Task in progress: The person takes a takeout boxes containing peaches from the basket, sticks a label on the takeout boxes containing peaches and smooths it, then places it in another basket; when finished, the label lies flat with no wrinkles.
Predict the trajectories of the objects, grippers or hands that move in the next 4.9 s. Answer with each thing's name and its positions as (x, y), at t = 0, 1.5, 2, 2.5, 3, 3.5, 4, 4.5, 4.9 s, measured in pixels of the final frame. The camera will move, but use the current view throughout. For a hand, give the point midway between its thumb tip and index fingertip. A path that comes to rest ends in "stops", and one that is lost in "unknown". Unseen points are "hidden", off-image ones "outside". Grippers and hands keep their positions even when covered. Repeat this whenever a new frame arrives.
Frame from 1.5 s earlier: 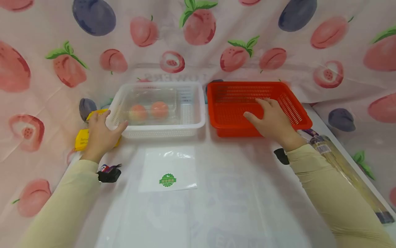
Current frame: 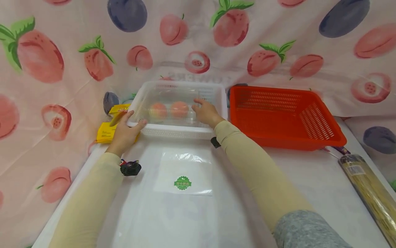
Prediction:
clear plastic takeout box with peaches: (171, 105) (194, 90) (209, 95) (228, 116) (246, 136) (264, 161) (267, 177) (270, 176) (272, 174)
left hand: (141, 115) (141, 115) (137, 109) (141, 110) (139, 115) (144, 124) (169, 146) (172, 159) (169, 158)
right hand: (193, 102) (223, 89) (245, 96) (264, 115) (283, 136) (302, 161) (302, 175) (304, 175) (306, 173)

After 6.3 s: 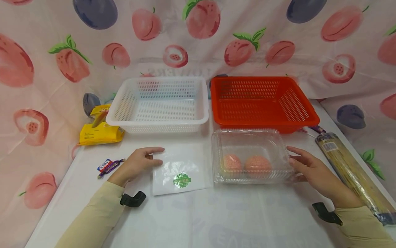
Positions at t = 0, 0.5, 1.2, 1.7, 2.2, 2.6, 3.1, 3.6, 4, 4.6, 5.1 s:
round green label sticker: (182, 180) (180, 181) (175, 177) (173, 171) (173, 159) (175, 158) (178, 152) (175, 150) (177, 152) (176, 154) (183, 167)
white glossy label backing sheet: (180, 170) (178, 170) (176, 168) (174, 159) (172, 142) (174, 142) (178, 143) stops
left hand: (165, 156) (166, 156) (164, 159) (158, 151) (153, 141) (156, 142) (166, 149) stops
right hand: (288, 153) (288, 153) (281, 142) (220, 156) (198, 152) (191, 155) (193, 148) (197, 138) (184, 152) (181, 156) (188, 166)

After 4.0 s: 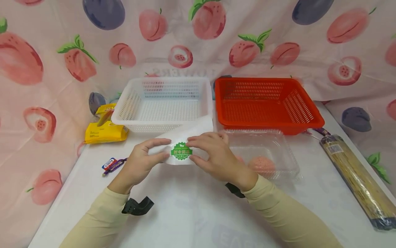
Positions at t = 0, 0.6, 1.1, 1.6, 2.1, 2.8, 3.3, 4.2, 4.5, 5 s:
round green label sticker: (181, 151) (181, 154) (188, 166) (226, 152) (250, 142) (256, 147) stops
white glossy label backing sheet: (183, 141) (182, 141) (182, 144) (172, 142) (178, 154) (174, 168) (172, 162) (177, 159) stops
left hand: (171, 148) (173, 149) (170, 150) (163, 149) (165, 159) (165, 163) (166, 163) (167, 161) (166, 160) (163, 153)
right hand: (189, 151) (186, 156) (192, 165) (227, 152) (252, 143) (256, 146) (253, 148) (251, 149) (249, 153) (255, 154)

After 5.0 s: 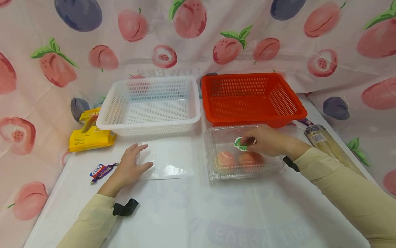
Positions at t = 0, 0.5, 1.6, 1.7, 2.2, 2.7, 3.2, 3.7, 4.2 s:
clear plastic takeout box with peaches: (243, 152) (243, 152) (244, 151) (244, 152) (246, 154) (253, 144) (261, 121) (261, 97) (259, 89)
round green label sticker: (243, 143) (243, 143) (244, 143) (244, 144) (245, 146) (253, 136) (260, 113) (263, 88) (260, 81)
left hand: (152, 154) (174, 154) (216, 150) (216, 150) (216, 152) (219, 144) (222, 129) (218, 122) (214, 123)
right hand: (243, 149) (264, 139) (271, 147) (271, 147) (275, 150) (287, 142) (296, 120) (296, 97) (290, 87)

